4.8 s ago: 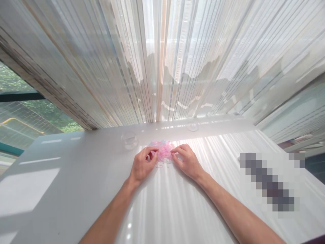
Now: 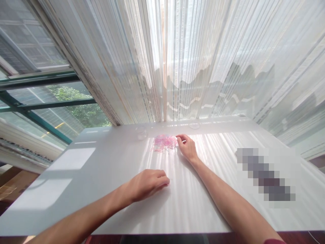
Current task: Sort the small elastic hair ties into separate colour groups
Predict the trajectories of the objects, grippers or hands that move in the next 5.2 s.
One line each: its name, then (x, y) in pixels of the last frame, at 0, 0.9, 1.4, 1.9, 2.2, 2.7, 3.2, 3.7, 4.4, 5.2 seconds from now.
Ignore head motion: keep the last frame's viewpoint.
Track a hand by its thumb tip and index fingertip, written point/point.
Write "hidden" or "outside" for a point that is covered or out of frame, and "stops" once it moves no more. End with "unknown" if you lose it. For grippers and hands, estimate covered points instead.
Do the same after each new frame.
pale translucent hair tie: hidden hidden hidden hidden hidden hidden hidden (168, 147) (158, 160) (157, 162)
left hand: (166, 183)/(165, 187) (172, 142)/(166, 130) (161, 146)/(165, 144) (161, 175)/(162, 174) (160, 184)/(162, 182) (157, 185)/(162, 182) (156, 185)/(161, 176) (169, 146)/(167, 148) (154, 162)/(156, 161) (155, 163)/(155, 164)
right hand: (179, 138)/(175, 139) (180, 134)/(178, 133) (171, 144)/(169, 144) (165, 153)/(167, 147) (170, 145)/(169, 145) (171, 183)/(167, 182) (170, 181)/(168, 185) (168, 145)/(169, 147) (163, 162)/(161, 161) (160, 163)/(159, 165)

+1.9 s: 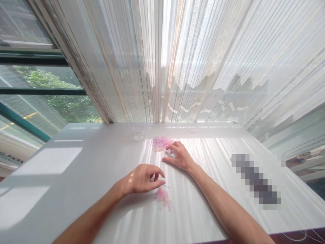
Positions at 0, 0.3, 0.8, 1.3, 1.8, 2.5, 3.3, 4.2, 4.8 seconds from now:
pale translucent hair tie: hidden hidden hidden hidden (170, 151) (158, 165) stops
left hand: (162, 181)/(162, 180) (160, 191)/(162, 188) (159, 193)/(164, 189) (158, 193)/(162, 183) (172, 151)/(169, 152) (154, 167)/(155, 166) (155, 168)/(155, 169) stops
right hand: (164, 156)/(166, 150) (170, 148)/(169, 149) (172, 190)/(168, 189) (172, 188)/(170, 192) (171, 149)/(170, 152) (164, 167)/(162, 165) (160, 168)/(160, 169) (161, 168)/(160, 169) (161, 168)/(159, 165)

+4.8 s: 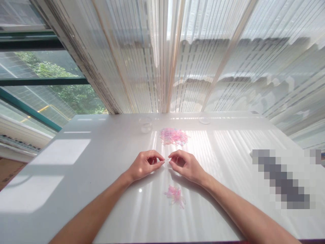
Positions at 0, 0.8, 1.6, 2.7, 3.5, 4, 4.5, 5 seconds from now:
pale translucent hair tie: (167, 160) (137, 166) (147, 125) hidden hidden hidden hidden hidden
left hand: (164, 163)/(164, 163) (132, 170)/(132, 171) (144, 123)/(145, 123) (168, 186)/(173, 188) (167, 171)/(167, 173) (166, 170)/(167, 170) (164, 167)/(166, 167) (164, 167)/(166, 167)
right hand: (171, 163)/(169, 159) (173, 159)/(169, 160) (174, 155)/(171, 156) (175, 191)/(177, 189) (172, 176)/(174, 177) (173, 170)/(172, 173) (173, 170)/(172, 170) (173, 169)/(172, 169)

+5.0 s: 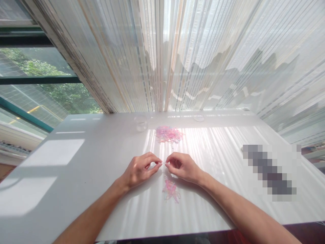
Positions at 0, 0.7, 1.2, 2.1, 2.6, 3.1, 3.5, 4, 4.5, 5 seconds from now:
pale translucent hair tie: (164, 163) (163, 163) (163, 163) (163, 163) (139, 141) (132, 121) hidden hidden hidden hidden
left hand: (159, 164)/(160, 164) (158, 164)/(160, 164) (158, 163)/(160, 165) (157, 163)/(160, 164) (135, 143)/(138, 144) (131, 120)/(132, 123) (141, 142)/(139, 145) (128, 166)/(131, 160) (130, 163)/(131, 159) (155, 166)/(158, 159)

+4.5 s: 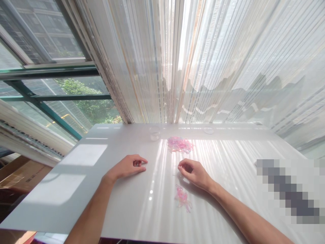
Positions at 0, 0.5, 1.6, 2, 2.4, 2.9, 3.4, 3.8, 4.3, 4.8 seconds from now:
pink hair tie: (177, 167) (174, 169) (176, 168) (177, 167) (177, 168) (176, 167) (176, 167) (176, 168) (148, 158) (153, 166)
left hand: (145, 169)/(146, 165) (168, 173)/(170, 167) (172, 168)/(172, 170) (171, 168)/(172, 168) (172, 169)/(172, 168) (171, 169)/(173, 168) (171, 168)/(173, 169) (171, 168)/(173, 170) (147, 157)/(145, 159) (151, 166)/(152, 167)

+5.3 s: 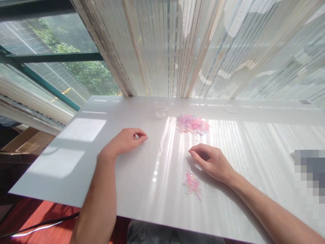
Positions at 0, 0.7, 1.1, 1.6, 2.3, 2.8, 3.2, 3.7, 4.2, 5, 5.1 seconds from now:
pink hair tie: (148, 140) (161, 146) (156, 146) (149, 145) stops
left hand: (146, 138)/(145, 140) (159, 148)/(159, 147) (153, 145)/(151, 147) (147, 147)/(143, 150) (149, 147)/(145, 149) (146, 145)/(145, 144) (148, 143)/(146, 143) (181, 164)/(180, 165) (180, 176)/(183, 175) stops
right hand: (192, 153)/(190, 157) (192, 153)/(190, 156) (193, 153)/(190, 157) (192, 153)/(190, 156) (192, 154)/(190, 156) (192, 154)/(190, 157) (192, 153)/(190, 156) (200, 164)/(200, 167) (196, 186)/(203, 185) (199, 184)/(200, 185) (200, 184)/(200, 184)

